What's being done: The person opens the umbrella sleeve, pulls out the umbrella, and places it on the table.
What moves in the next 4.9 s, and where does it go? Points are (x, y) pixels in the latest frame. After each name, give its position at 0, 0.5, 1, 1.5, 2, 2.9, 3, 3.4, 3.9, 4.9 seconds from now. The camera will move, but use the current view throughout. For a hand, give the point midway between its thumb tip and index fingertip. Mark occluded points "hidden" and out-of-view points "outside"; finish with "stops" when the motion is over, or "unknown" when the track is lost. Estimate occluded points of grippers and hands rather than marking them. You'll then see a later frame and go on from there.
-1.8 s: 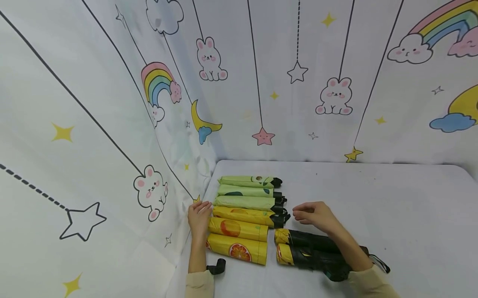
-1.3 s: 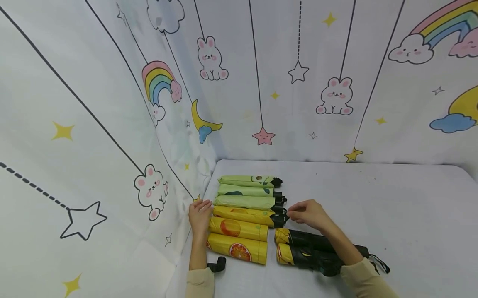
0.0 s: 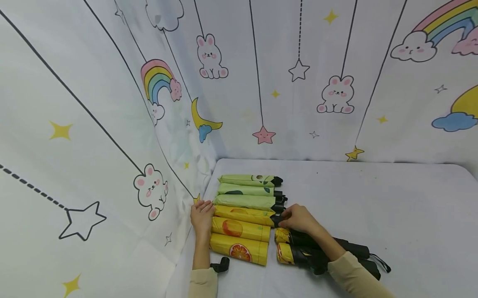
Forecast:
right hand: (282, 222) (281, 222) (279, 215) (279, 215) (277, 213) (280, 212) (281, 213) (284, 213) (289, 212) (297, 211)

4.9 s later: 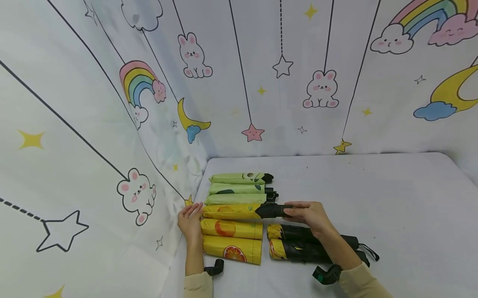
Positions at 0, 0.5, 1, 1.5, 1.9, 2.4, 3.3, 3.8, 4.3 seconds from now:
black folded umbrella with yellow tip: (267, 210) (268, 210) (270, 211) (271, 211) (272, 211) (273, 212) (278, 212) (283, 212) (288, 213)
right hand: (287, 207) (291, 208) (294, 208) (297, 209) (299, 209) (302, 209) (311, 211) (319, 212) (326, 213)

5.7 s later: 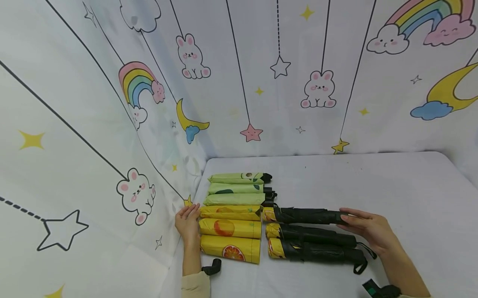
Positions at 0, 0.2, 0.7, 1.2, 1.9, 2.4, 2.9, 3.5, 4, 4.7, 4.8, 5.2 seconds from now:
black folded umbrella with yellow tip: (304, 215) (306, 216) (307, 220) (305, 221) (296, 221) stops
left hand: (193, 208) (193, 208) (196, 208) (195, 207) (196, 202) (195, 200) (196, 198) (200, 196) stops
right hand: (344, 217) (345, 218) (343, 220) (343, 215) (324, 204) (307, 197) (291, 194) (278, 197) (273, 199) stops

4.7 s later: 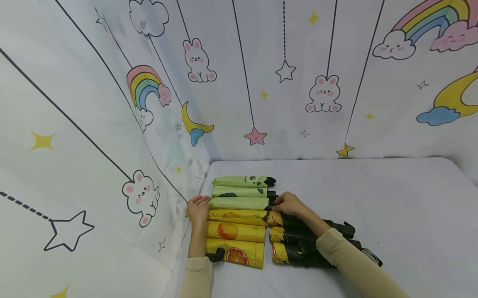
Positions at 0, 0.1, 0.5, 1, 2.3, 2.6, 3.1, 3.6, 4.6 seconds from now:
right hand: (275, 208) (275, 208) (274, 205) (271, 199) (278, 198) (281, 198) (288, 197) (292, 197) (298, 197)

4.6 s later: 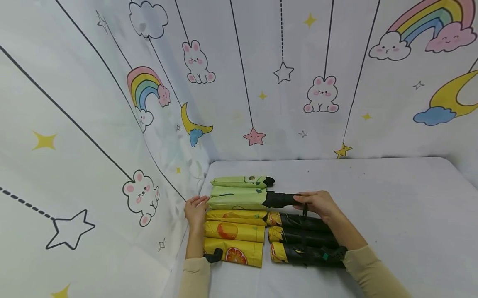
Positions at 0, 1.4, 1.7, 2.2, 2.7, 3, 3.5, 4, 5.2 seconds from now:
black folded umbrella with red tip: (278, 199) (286, 200) (288, 200) (291, 199) (295, 200) (298, 200) (302, 201) (308, 202) (305, 208)
right hand: (297, 196) (309, 197) (314, 197) (321, 198) (329, 200) (333, 200) (339, 202) (344, 205) (340, 205)

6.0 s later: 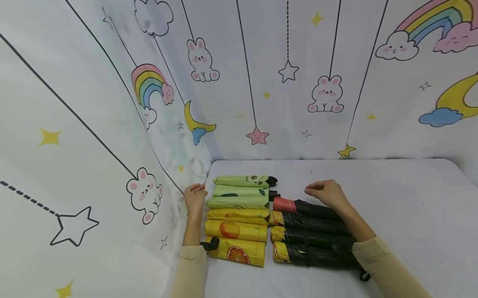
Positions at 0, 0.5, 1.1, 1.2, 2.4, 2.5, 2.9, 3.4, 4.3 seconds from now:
left hand: (204, 188) (208, 186) (212, 186) (213, 187) (213, 192) stops
right hand: (308, 190) (293, 190) (284, 193) (282, 193) (276, 194) (275, 193) (271, 185) (270, 182) (280, 181)

